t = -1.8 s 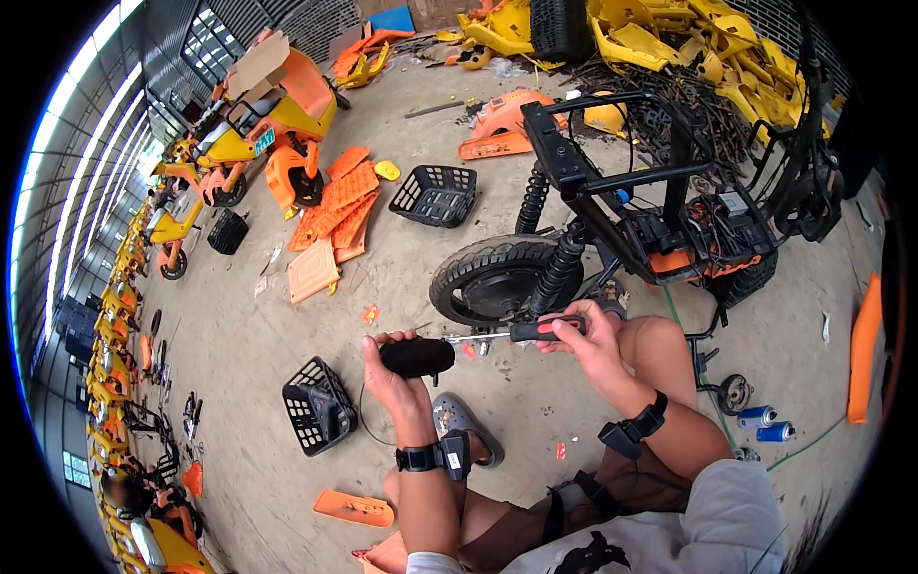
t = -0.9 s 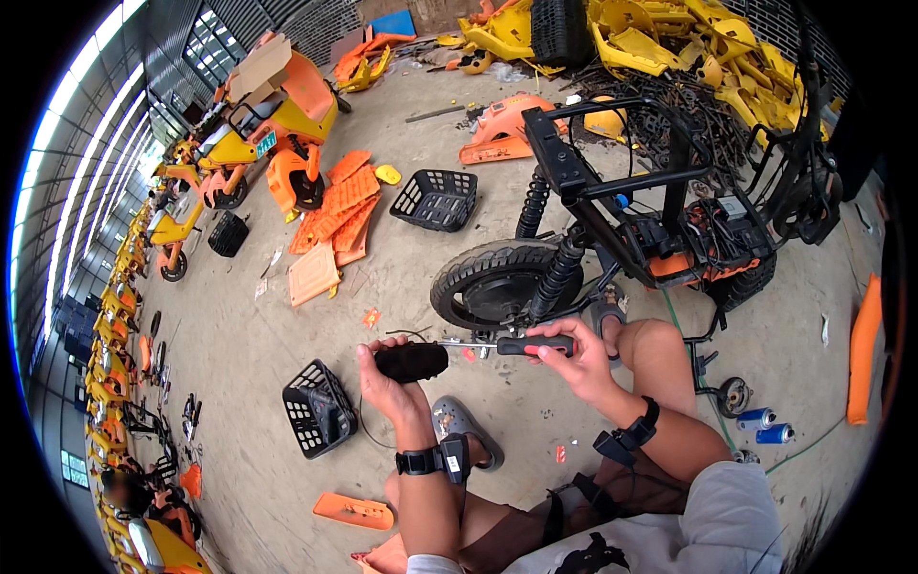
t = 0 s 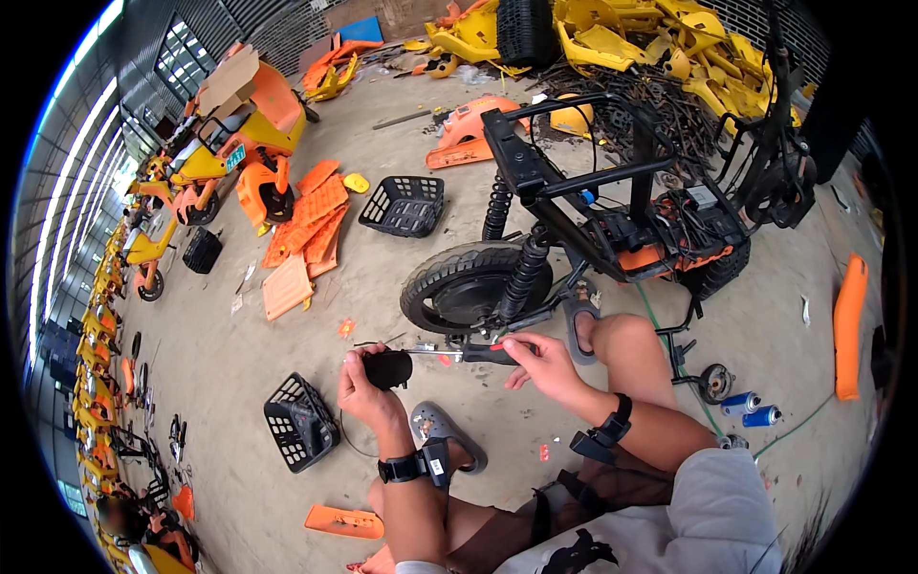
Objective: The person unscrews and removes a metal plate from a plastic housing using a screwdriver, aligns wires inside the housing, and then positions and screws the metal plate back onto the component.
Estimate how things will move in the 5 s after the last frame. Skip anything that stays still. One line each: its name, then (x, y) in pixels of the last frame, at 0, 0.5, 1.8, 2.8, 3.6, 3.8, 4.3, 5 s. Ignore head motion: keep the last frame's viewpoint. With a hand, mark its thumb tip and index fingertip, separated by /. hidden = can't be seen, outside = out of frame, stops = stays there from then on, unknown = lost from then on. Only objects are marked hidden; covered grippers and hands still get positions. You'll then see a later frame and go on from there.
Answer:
black and red screwdriver: (480, 353) (480, 355) (488, 349) (491, 352) (489, 347) (489, 348) (528, 342) (533, 407)
black oval plastic housing: (387, 369) (390, 368) (395, 367) (392, 368) (387, 372) (387, 370) (395, 373) (455, 393)
left hand: (348, 355)/(367, 352) (350, 355)/(371, 353) (354, 352)/(375, 351) (347, 355)/(366, 351) (340, 360)/(360, 354) (339, 358)/(359, 354) (336, 365)/(363, 359) (411, 389)/(461, 384)
right hand: (509, 342)/(500, 343) (506, 353)/(503, 347) (520, 342)/(519, 311) (521, 339)/(516, 315) (520, 339)/(518, 314) (518, 344)/(519, 314) (547, 311)/(549, 289) (488, 370)/(484, 375)

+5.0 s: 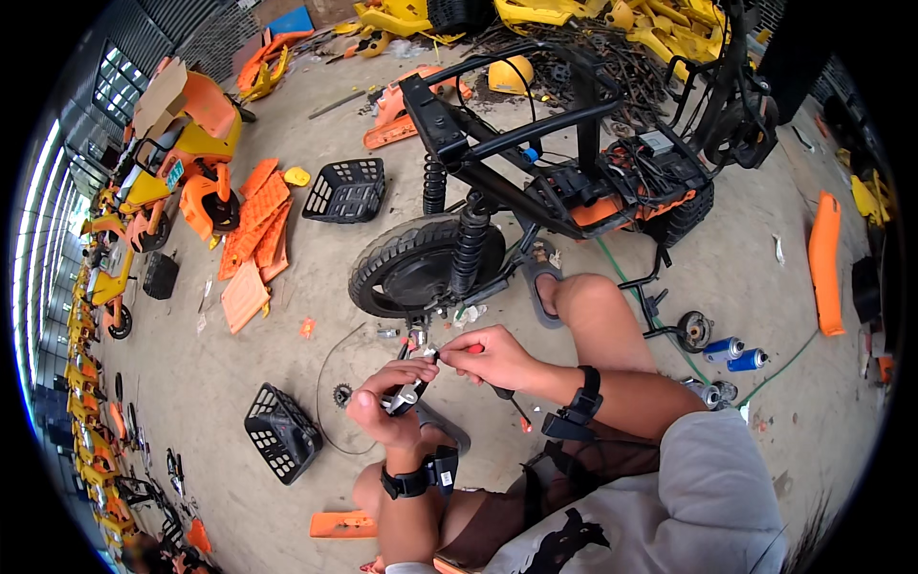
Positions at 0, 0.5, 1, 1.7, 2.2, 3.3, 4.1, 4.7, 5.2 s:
black oval plastic housing: (407, 390) (421, 392) (427, 391) (421, 389) (413, 390) (410, 389) (410, 386) (409, 386) (403, 377)
silver oval metal plate with wire: (403, 397) (416, 397) (423, 397) (418, 396) (415, 396) (399, 391) (398, 388) (395, 389) (383, 369)
left hand: (359, 394)/(413, 379) (383, 394)/(425, 379) (399, 392)/(434, 379) (388, 390)/(426, 379) (379, 393)/(421, 379) (348, 394)/(402, 379) (345, 389)/(401, 376) (342, 389)/(398, 376) (354, 352)/(387, 353)

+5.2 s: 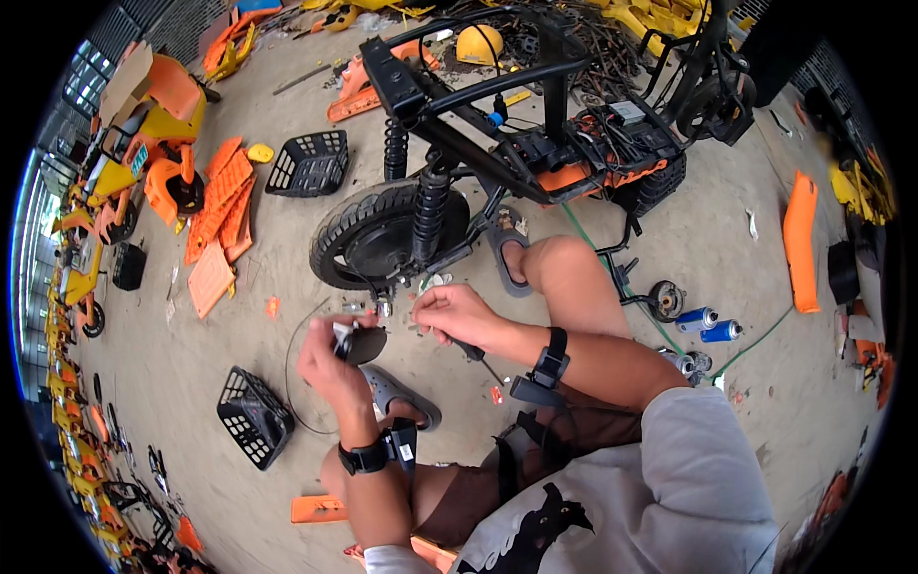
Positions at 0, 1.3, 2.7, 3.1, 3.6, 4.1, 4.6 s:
black and red screwdriver: (469, 349) (472, 342) (427, 318) (425, 322) (430, 328) (413, 316) hidden
black oval plastic housing: (364, 344) (326, 352) (376, 276) (374, 283) (374, 294) (356, 265) (448, 62)
silver oval metal plate with wire: (343, 337) hidden (331, 340) (200, 373) (178, 387) (185, 408) (350, 327)
left hand: (312, 320)/(347, 320) (283, 315)/(302, 319) (260, 315)/(291, 314) (135, 411)/(149, 389) (143, 458)/(141, 430) (133, 457)/(136, 433) (286, 318)/(305, 313)
right hand: (418, 318)/(418, 319) (430, 324)/(434, 328) (378, 284)/(369, 296) (370, 283)/(366, 300) (373, 301)/(369, 315) (368, 274)/(339, 286) (461, 88)/(466, 55)

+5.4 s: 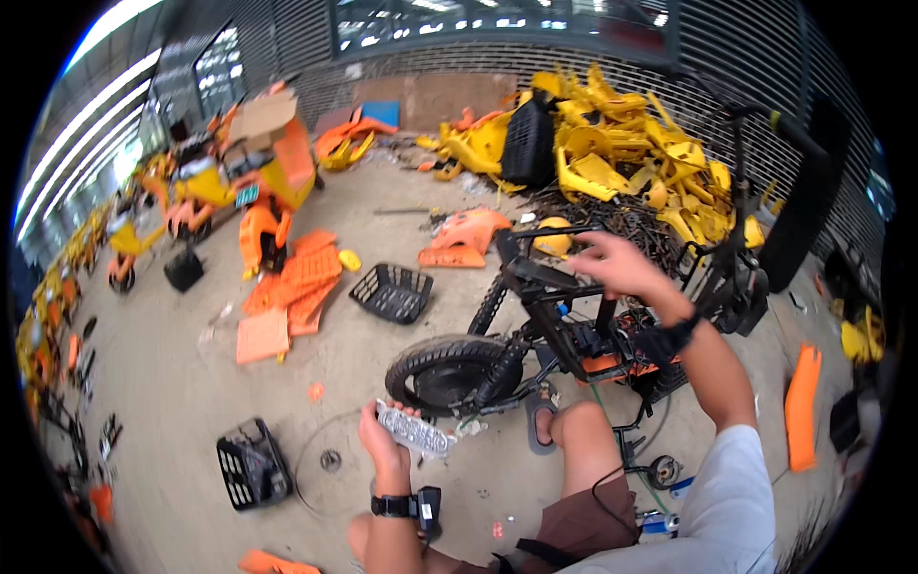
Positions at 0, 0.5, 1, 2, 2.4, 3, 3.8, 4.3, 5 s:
black and red screwdriver: hidden (475, 419) (442, 405) (451, 383) (451, 385) (442, 386) (438, 383) (442, 391) (435, 389)
silver oval metal plate with wire: (413, 430) (447, 429) (439, 420) (431, 414) (424, 420) (411, 421) stops
left hand: (373, 401)/(391, 405) (408, 388)/(425, 400) (404, 381)/(420, 386) (393, 385)/(409, 387) (381, 391)/(400, 394) (366, 397)/(383, 398) stops
right hand: (576, 268)/(575, 246) (591, 371)/(554, 414) (524, 371)/(502, 407) (465, 369)/(452, 348) (461, 382)/(452, 357) (455, 384)/(442, 352) (457, 383)/(437, 347) (453, 391)/(436, 345) (450, 388)/(433, 344)

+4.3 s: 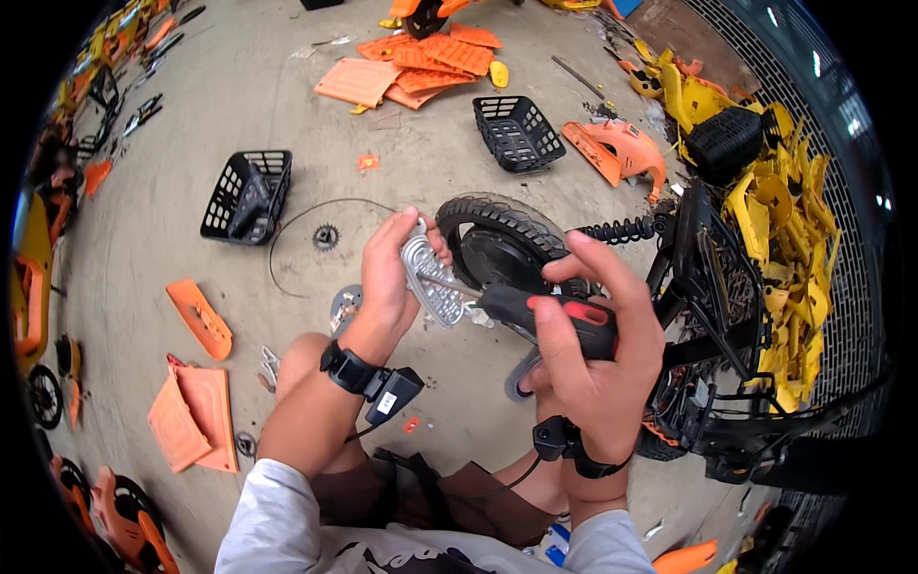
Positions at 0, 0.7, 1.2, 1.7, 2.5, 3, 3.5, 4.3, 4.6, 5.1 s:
black and red screwdriver: (519, 309) (513, 298) (510, 304) (521, 306) (523, 303) (527, 297) (535, 299) stops
right hand: (532, 319)/(575, 239) (533, 313)/(575, 234) (533, 330)/(566, 244) (531, 331)/(581, 242) (537, 328)/(583, 241) (544, 328)/(579, 238) (548, 333)/(580, 243) (557, 319)/(589, 239) (555, 319)/(586, 246) (548, 313)/(594, 235)

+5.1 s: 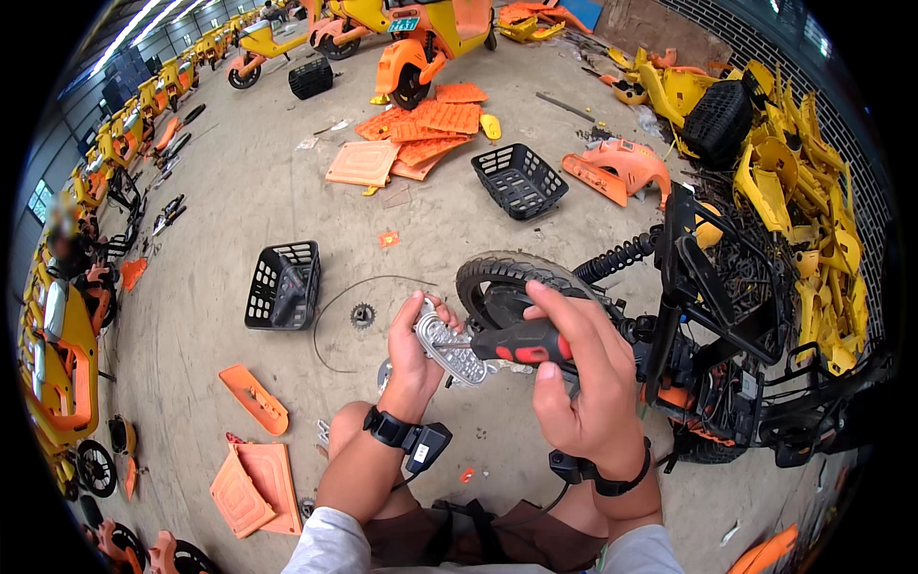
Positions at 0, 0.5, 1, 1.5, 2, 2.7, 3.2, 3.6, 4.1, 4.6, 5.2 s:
black and red screwdriver: (502, 343) (509, 341) (522, 329) (559, 303) (558, 306) (548, 322) (550, 312) (533, 338) (524, 337) (518, 342) (546, 316)
left hand: (416, 292)/(435, 302) (415, 292)/(432, 302) (417, 292)/(436, 302) (427, 296)/(452, 301) (443, 303)/(453, 313) (438, 299)/(448, 315) (413, 285)/(445, 293) (413, 290)/(429, 295) (416, 291)/(430, 297) (416, 293)/(431, 298) (441, 283)/(454, 290)
right hand: (520, 357)/(541, 286) (521, 351)/(550, 289) (544, 338)/(571, 287) (594, 312)/(622, 264) (593, 315)/(622, 269) (559, 327)/(611, 296) (576, 294)/(606, 291) (560, 310)/(588, 308) (547, 313)/(575, 308) (534, 325)/(563, 317) (568, 312)/(588, 271)

